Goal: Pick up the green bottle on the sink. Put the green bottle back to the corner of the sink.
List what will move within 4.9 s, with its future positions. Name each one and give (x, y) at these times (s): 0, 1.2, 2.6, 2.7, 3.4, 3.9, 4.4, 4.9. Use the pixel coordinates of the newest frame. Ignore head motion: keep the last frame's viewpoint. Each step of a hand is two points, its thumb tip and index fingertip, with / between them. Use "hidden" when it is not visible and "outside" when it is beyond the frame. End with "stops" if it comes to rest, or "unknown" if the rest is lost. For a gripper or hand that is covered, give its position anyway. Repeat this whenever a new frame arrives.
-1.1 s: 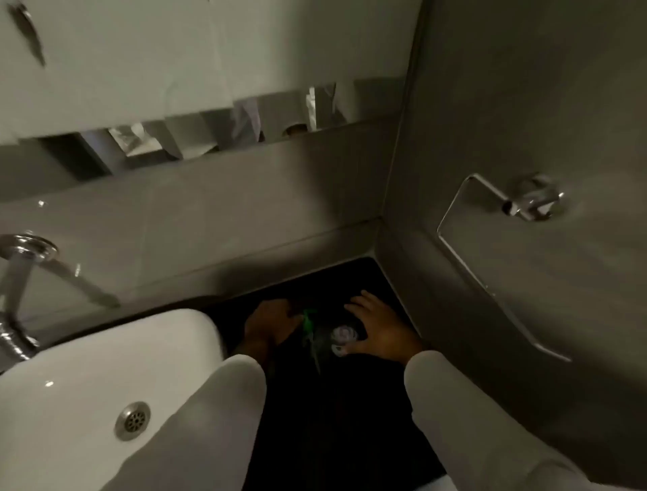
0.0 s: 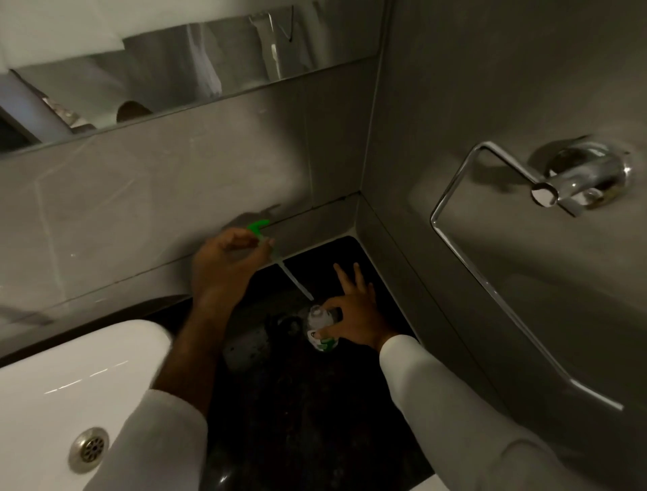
green pump dispenser top with tube: (262, 234) (314, 304) (320, 305) (320, 303) (324, 299) (320, 301) (325, 304) (320, 315)
left hand: (271, 241)/(261, 242) (329, 315)/(317, 297) (325, 320)/(319, 285) (330, 322)/(317, 283) (334, 317)/(317, 289) (328, 316)/(319, 315) (325, 305)/(322, 301) (314, 313)/(327, 317)
right hand: (315, 333)/(322, 319) (317, 333)/(326, 319) (321, 333)/(326, 316) (322, 330)/(326, 316) (321, 330)/(325, 313) (317, 332)/(327, 302) (318, 335)/(323, 314) (318, 338)/(322, 320)

